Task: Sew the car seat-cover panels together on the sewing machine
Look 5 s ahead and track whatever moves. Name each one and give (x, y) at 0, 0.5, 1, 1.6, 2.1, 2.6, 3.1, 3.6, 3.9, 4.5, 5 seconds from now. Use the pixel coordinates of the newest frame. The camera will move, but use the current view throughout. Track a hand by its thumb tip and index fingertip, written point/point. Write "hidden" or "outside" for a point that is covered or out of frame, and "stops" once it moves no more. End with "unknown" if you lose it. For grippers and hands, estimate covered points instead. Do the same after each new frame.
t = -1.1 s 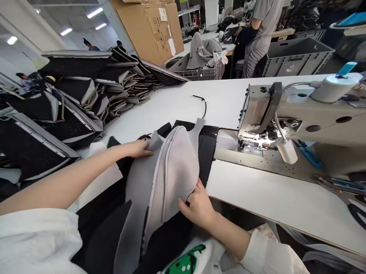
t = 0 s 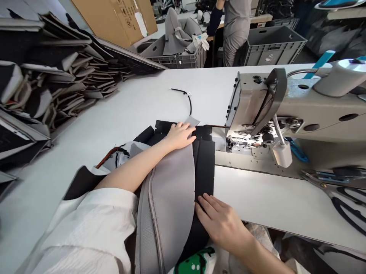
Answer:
black seat-cover panel with orange stripe: (203, 171) (212, 180) (211, 182) (185, 150) (183, 146) (179, 147) (181, 151) (189, 151) (189, 150) (194, 150) (196, 148)
curved grey-backed side panel: (169, 194) (173, 197) (169, 199) (178, 218) (180, 216) (174, 216) (183, 222) (189, 223) (190, 224) (194, 222) (196, 222)
left hand: (195, 138)/(196, 132) (198, 132)/(186, 124) (188, 135)/(186, 123) (218, 160)/(218, 154) (222, 163)/(222, 142) (206, 161)/(214, 147) (221, 160)/(222, 149) (224, 163)/(224, 150) (226, 164)/(227, 152) (231, 161)/(228, 148) (233, 159)/(231, 147)
right hand: (207, 217)/(197, 206) (216, 221)/(203, 210) (214, 223)/(203, 211) (213, 218)/(202, 209) (211, 219)/(203, 209) (213, 221)/(201, 207) (214, 215)/(206, 209) (221, 215)/(211, 207) (221, 216)/(212, 209) (225, 215)/(216, 210) (227, 214)/(217, 210)

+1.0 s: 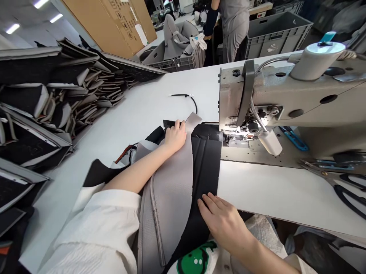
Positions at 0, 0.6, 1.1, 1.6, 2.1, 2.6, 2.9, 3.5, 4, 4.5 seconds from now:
black seat-cover panel with orange stripe: (205, 174) (180, 145) (178, 141) (174, 143) (177, 146) (183, 146) (183, 145) (188, 144) (190, 143) (191, 142)
curved grey-backed side panel: (170, 192) (177, 207) (179, 206) (173, 205) (181, 210) (186, 211) (187, 212) (191, 210) (193, 210) (197, 211)
left hand: (185, 132)/(183, 121) (213, 154)/(214, 148) (218, 156)/(217, 136) (202, 155)/(210, 142) (216, 153)/(217, 143) (219, 156)/(219, 144) (221, 157)/(223, 146) (226, 154)/(223, 141) (228, 152)/(227, 141) (229, 152)/(226, 146)
right hand: (210, 211)/(199, 201) (209, 206)/(199, 199) (207, 208)/(200, 199) (209, 209)/(197, 197) (210, 204)/(203, 199) (216, 204)/(207, 197) (216, 204)/(208, 199) (220, 204)/(212, 200) (222, 203)/(213, 200) (222, 202)/(216, 196)

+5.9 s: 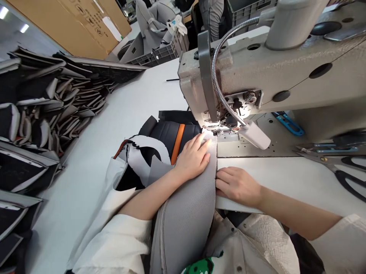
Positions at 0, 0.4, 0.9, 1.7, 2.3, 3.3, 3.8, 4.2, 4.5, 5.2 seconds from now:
black seat-cover panel with orange stripe: (172, 137) (172, 135) (174, 137) (171, 131) (194, 133) (186, 130) (169, 137) (171, 137) (169, 136) (174, 130)
curved grey-backed side panel: (186, 209) (184, 208) (187, 210) (186, 205) (209, 177) (200, 179) (194, 210) (195, 208) (188, 210) (178, 191)
narrow grey strip with black edge: hidden hidden hidden hidden hidden hidden hidden (232, 182) (231, 171) (231, 207)
left hand: (208, 154)/(210, 141) (208, 153)/(211, 142) (210, 154)/(213, 142) (210, 144)/(214, 137) (215, 143)/(228, 131) (215, 139)/(217, 134) (207, 147)/(211, 143) (208, 148)/(210, 147) (215, 181)/(218, 163) outside
right hand: (214, 187)/(220, 188) (219, 144)/(222, 149) (222, 166)/(220, 161) (226, 157)/(220, 153) (286, 230)/(280, 220) outside unknown

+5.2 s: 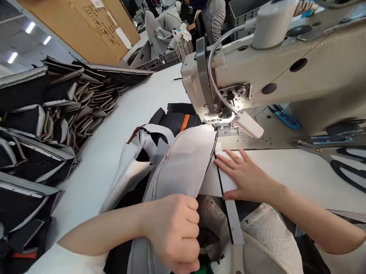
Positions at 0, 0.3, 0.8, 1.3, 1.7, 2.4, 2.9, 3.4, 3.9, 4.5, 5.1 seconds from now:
black seat-cover panel with orange stripe: (177, 122) (180, 120) (177, 121) (179, 124) (179, 123) (178, 125) (179, 119) (182, 116) (179, 115) (207, 201) (210, 199)
curved grey-backed side panel: (180, 175) (186, 170) (181, 193) (186, 195) (186, 194) (186, 195) (191, 189) (184, 188) (191, 184) (192, 169) (190, 164)
narrow grey strip with black edge: (229, 194) (215, 193) (214, 190) (213, 189) (211, 194) hidden hidden hidden hidden hidden hidden
left hand: (208, 266)/(185, 247) (211, 243)/(198, 233) (209, 140)/(214, 132) (212, 141)/(213, 133) (211, 144)/(214, 134) (211, 142)/(215, 134) (215, 145)/(215, 136) (205, 152)/(211, 141) (211, 145)/(215, 136) (210, 131)/(211, 135) (216, 138)/(212, 136)
right hand: (220, 192)/(215, 158) (208, 176)/(210, 150) (210, 170)/(212, 150) (207, 186)/(210, 162) (209, 183)/(210, 163) (211, 182)/(209, 186) (214, 179)/(209, 174) (194, 198)/(188, 196) (214, 190)/(211, 192) (215, 170)/(212, 172) (218, 159)/(214, 160)

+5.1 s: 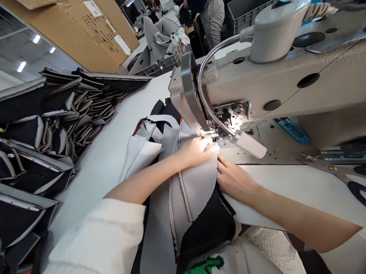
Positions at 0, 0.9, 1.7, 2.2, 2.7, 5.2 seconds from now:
black seat-cover panel with orange stripe: (209, 225) (208, 225) (207, 206) (203, 202) (201, 198) hidden
curved grey-backed side panel: (188, 181) (186, 161) (183, 153) (186, 150) (178, 153) hidden
left hand: (215, 152)/(211, 148) (199, 178)/(208, 156) (207, 161)/(214, 146) (200, 170)/(210, 154) (205, 159)/(214, 146) unknown
right hand: (217, 175)/(214, 175) (220, 194)/(216, 181) (224, 173)/(211, 169) (232, 185)/(213, 172) (239, 179)/(216, 172) unknown

